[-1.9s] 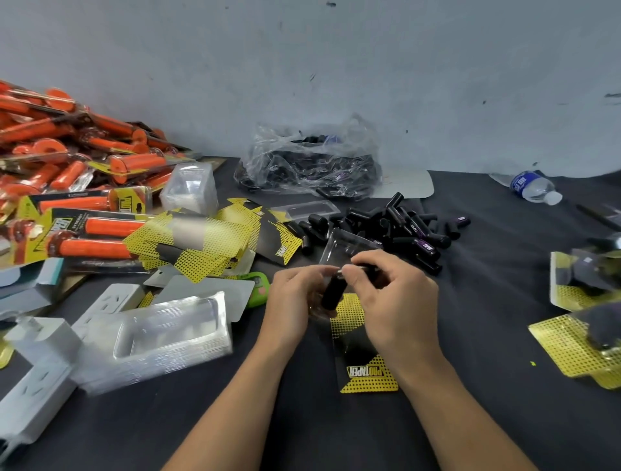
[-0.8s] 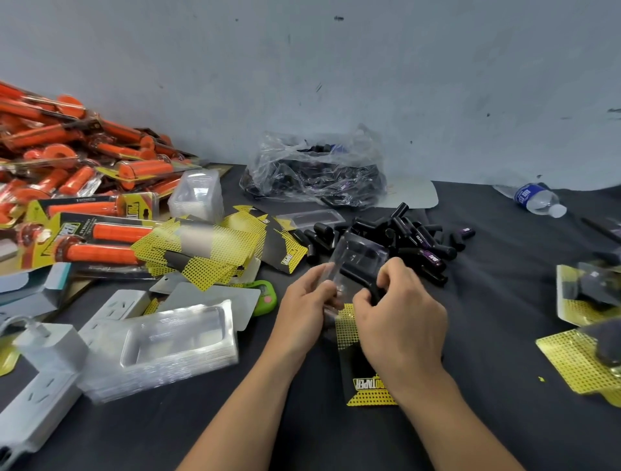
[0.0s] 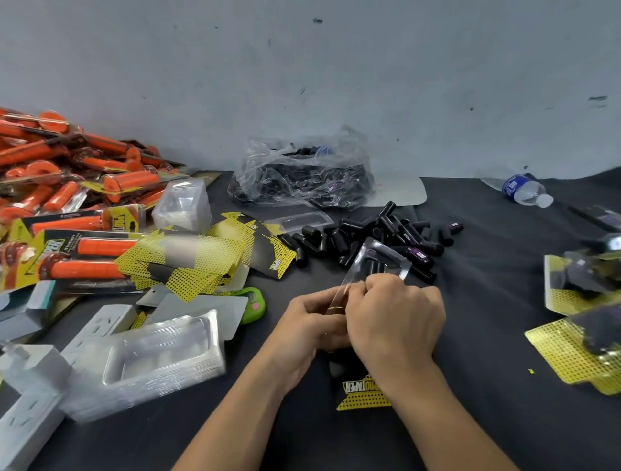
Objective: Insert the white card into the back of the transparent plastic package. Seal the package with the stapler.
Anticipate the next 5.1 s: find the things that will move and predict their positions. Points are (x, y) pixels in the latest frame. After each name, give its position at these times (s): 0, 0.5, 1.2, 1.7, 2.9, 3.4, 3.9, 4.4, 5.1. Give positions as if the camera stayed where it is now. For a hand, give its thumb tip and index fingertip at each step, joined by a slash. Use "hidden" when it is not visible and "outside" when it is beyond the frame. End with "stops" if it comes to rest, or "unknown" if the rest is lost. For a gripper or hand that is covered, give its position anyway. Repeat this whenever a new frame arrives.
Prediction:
clear plastic blister shell: (367, 272) (354, 268) (346, 269) (336, 308) (317, 293) (315, 282) (308, 275) (322, 276) (324, 276)
black angled spark plug cap: (375, 269) (352, 263) (345, 263) (342, 292) (324, 294) (308, 280) (305, 274) (296, 275) (289, 279)
yellow and black card with white back: (357, 374) (357, 374) (357, 374) (357, 374) (357, 374) (342, 357) (346, 332) (367, 288) (351, 303)
left hand: (357, 323)/(367, 290) (334, 292)/(354, 281) (333, 299)/(338, 268) (308, 286)/(326, 270) (316, 328)/(319, 277) (301, 308)/(282, 267) (293, 304)/(277, 264) (297, 312)/(288, 260) (295, 310)/(293, 265)
right hand: (362, 279)/(365, 300) (347, 270)/(396, 220) (342, 273)/(356, 264) (339, 295)/(333, 285) (343, 288)/(339, 257) (345, 420)/(341, 344) (371, 308)/(343, 308) (413, 281)/(401, 267) (385, 290)/(379, 279)

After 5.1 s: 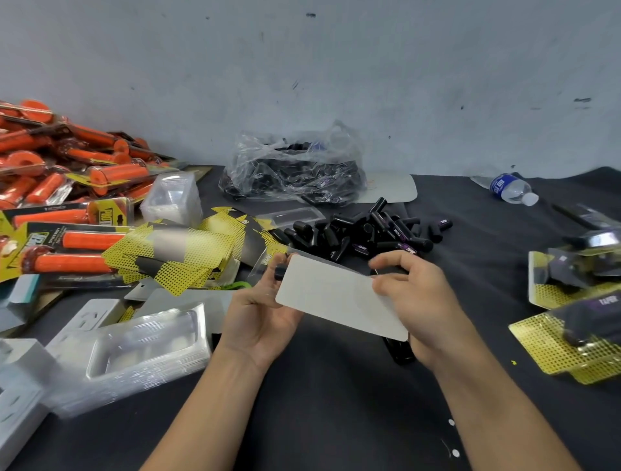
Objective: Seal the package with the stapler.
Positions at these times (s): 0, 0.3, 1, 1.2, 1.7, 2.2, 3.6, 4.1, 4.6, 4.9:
clear plastic blister shell: (315, 270) (308, 243) (327, 235) (330, 231) (339, 239) (333, 232) (322, 278) (327, 274) (314, 273) (311, 266)
black angled spark plug cap: (280, 273) hidden hidden hidden hidden hidden (317, 270) (325, 288) (311, 271) (306, 261)
yellow and black card with white back: (342, 296) (351, 280) (345, 297) (346, 294) (344, 295) (346, 294) (374, 246) (314, 395) (327, 371) (330, 352)
left hand: (286, 304)/(284, 260) (308, 277)/(325, 258) (307, 263)/(332, 268) (317, 268)/(331, 261) (318, 281)/(310, 263) (318, 277)/(313, 257) (300, 289)/(297, 274) (305, 292)/(307, 283) (297, 288)/(292, 277) (288, 286)/(284, 268)
right hand: (375, 284)/(369, 273) (392, 271)/(377, 258) (356, 284)/(353, 276) (360, 280)/(356, 276) (360, 282)/(355, 280) (364, 278)/(361, 276) (411, 268)/(394, 245) (330, 347)/(291, 271) (325, 313)/(312, 303) (327, 294)/(354, 295)

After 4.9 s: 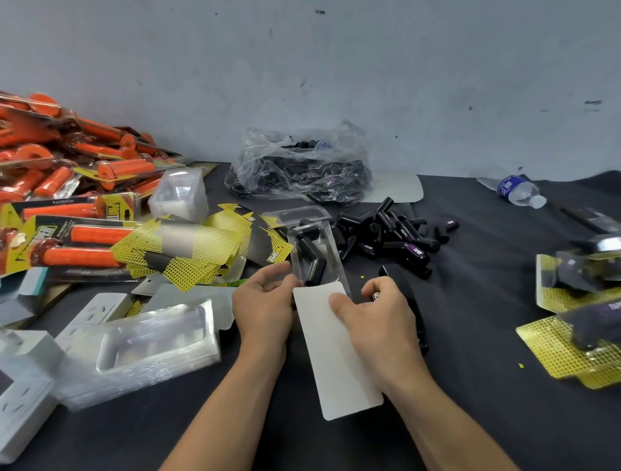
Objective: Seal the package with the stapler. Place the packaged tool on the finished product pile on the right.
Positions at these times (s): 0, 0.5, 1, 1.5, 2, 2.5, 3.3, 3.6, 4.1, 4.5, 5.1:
clear plastic blister shell: (318, 264) (321, 260) (327, 256) (338, 261) (328, 250) (297, 239) (301, 290) (300, 288) (311, 286) (312, 284) (305, 287)
black angled spark plug cap: (313, 259) (317, 255) (325, 254) (343, 256) (331, 247) (321, 262) (305, 287) (305, 271) (305, 279) (306, 275) (299, 275)
yellow and black card with white back: (337, 351) (342, 341) (356, 342) (348, 344) (340, 320) (318, 294) (295, 292) (300, 289) (311, 287) (312, 285) (305, 288)
black stapler: (409, 309) (409, 309) (409, 309) (409, 309) (409, 309) (409, 309) (409, 309) (409, 309) (409, 309) (409, 309) (392, 317)
left hand: (294, 284)/(291, 266) (299, 279)/(294, 260) (315, 290)/(316, 264) (330, 305)/(302, 235) (314, 278)/(310, 267) (309, 271)/(298, 246) (315, 265)/(320, 273) (311, 274)/(327, 250) (321, 275)/(337, 260) (320, 279)/(336, 263) (311, 277)/(319, 265)
right hand: (334, 293)/(362, 294) (349, 290)/(350, 298) (368, 286)/(366, 304) (350, 302)/(351, 305) (333, 297)/(335, 307) (329, 304)/(328, 321) (303, 317)/(310, 316) (315, 315)/(331, 320) (329, 322)/(336, 318) (328, 320)/(322, 326) (392, 275)/(405, 304)

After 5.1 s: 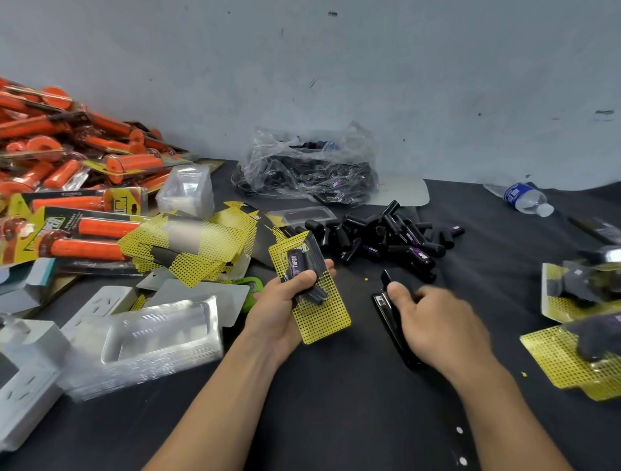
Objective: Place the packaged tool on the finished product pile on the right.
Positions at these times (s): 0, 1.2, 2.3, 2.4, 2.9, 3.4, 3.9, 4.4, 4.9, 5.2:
clear plastic blister shell: (310, 287) (290, 267) (300, 267) (299, 267) (300, 268) (310, 279) (313, 282) (320, 281) (365, 275) (364, 272)
black angled spark plug cap: (304, 275) (278, 259) (289, 257) (289, 258) (292, 259) (302, 268) (307, 273) (308, 276) (355, 281) (354, 274)
yellow and black card with white back: (310, 288) (291, 269) (300, 268) (299, 268) (300, 269) (311, 280) (314, 283) (320, 282) (365, 275) (364, 272)
black stapler: (398, 320) (343, 341) (349, 338) (348, 338) (355, 343) (389, 325) stops
left hand: (316, 277)/(324, 266) (286, 256)/(303, 237) (301, 258)/(315, 239) (301, 257)/(315, 238) (302, 257)/(316, 240) (314, 266)/(328, 254) (312, 267)/(336, 256) (300, 265)/(306, 258) (309, 273)/(319, 267) (310, 272)/(316, 267)
right hand: (397, 279)/(409, 308) (329, 373)/(319, 326) (322, 346)/(319, 313) (323, 343)/(320, 313) (327, 343)/(321, 315) (377, 284)/(389, 266) (326, 314)/(317, 303) (339, 296)/(345, 279) (409, 256)/(405, 258) (405, 265)/(403, 268)

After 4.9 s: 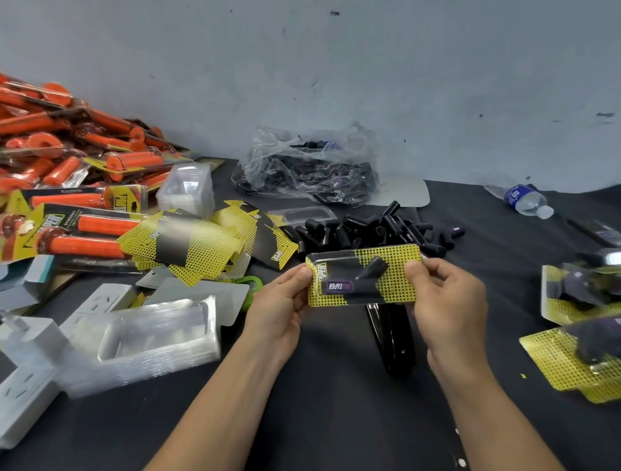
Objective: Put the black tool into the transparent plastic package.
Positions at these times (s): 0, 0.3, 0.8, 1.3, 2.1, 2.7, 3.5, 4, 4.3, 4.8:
clear plastic blister shell: (365, 276) (364, 272) (361, 260) (405, 286) outside outside hidden hidden hidden hidden
black angled spark plug cap: (355, 282) (354, 274) (353, 269) (395, 297) outside outside hidden hidden hidden hidden
yellow and black card with white back: (365, 276) (364, 272) (361, 260) (405, 286) outside outside hidden hidden hidden hidden
stack of clear plastic blister shells: (142, 346) (142, 346) (142, 346) (142, 346) (142, 346) (142, 346) (156, 338) (151, 331) (155, 336) (135, 319)
left hand: (309, 272)/(319, 267) (310, 272)/(316, 267) (322, 284)/(331, 272) (346, 293)/(357, 275) (567, 334)/(597, 343) (543, 333)/(559, 304) (161, 301)/(186, 283) (162, 304)/(169, 286) (171, 305)/(170, 291) (167, 273)/(160, 229)
right hand: (410, 257)/(405, 259) (406, 266)/(404, 269) (401, 284)/(403, 272) (446, 322)/(447, 325) outside outside/(613, 391) (234, 290)/(225, 284) (203, 298)/(204, 291) (212, 299)/(210, 288) (222, 287)/(221, 287)

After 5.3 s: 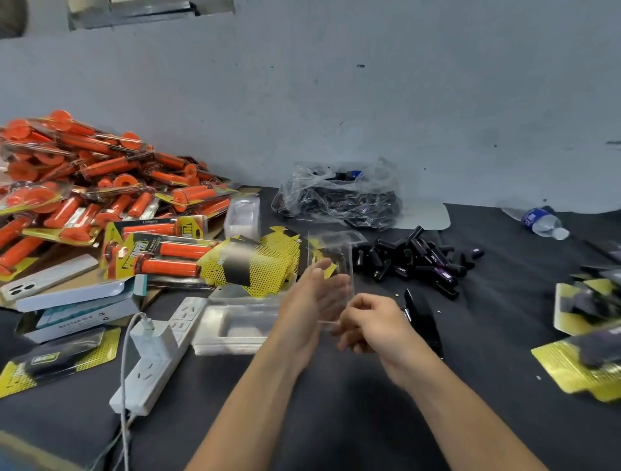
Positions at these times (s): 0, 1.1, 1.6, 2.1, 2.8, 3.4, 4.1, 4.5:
clear plastic blister shell: (330, 280) (355, 289) (344, 288) (340, 294) (377, 300) (368, 295) (345, 291) (374, 298)
black angled spark plug cap: hidden (444, 274) (384, 299) (401, 293) (388, 312) (417, 315) (367, 382) (397, 310)
left hand: (321, 271)/(333, 262) (340, 273)/(367, 287) (347, 284)/(357, 285) (340, 285)/(351, 286) (359, 283)/(389, 301) (350, 278)/(379, 291) (326, 274)/(352, 287) (355, 275)/(388, 293)
right hand: (343, 318)/(344, 320) (435, 278)/(435, 266) (385, 307)/(381, 293) (400, 299)/(396, 285) (391, 317)/(375, 294) (407, 293)/(403, 287) (356, 398)/(366, 376) (393, 299)/(392, 284)

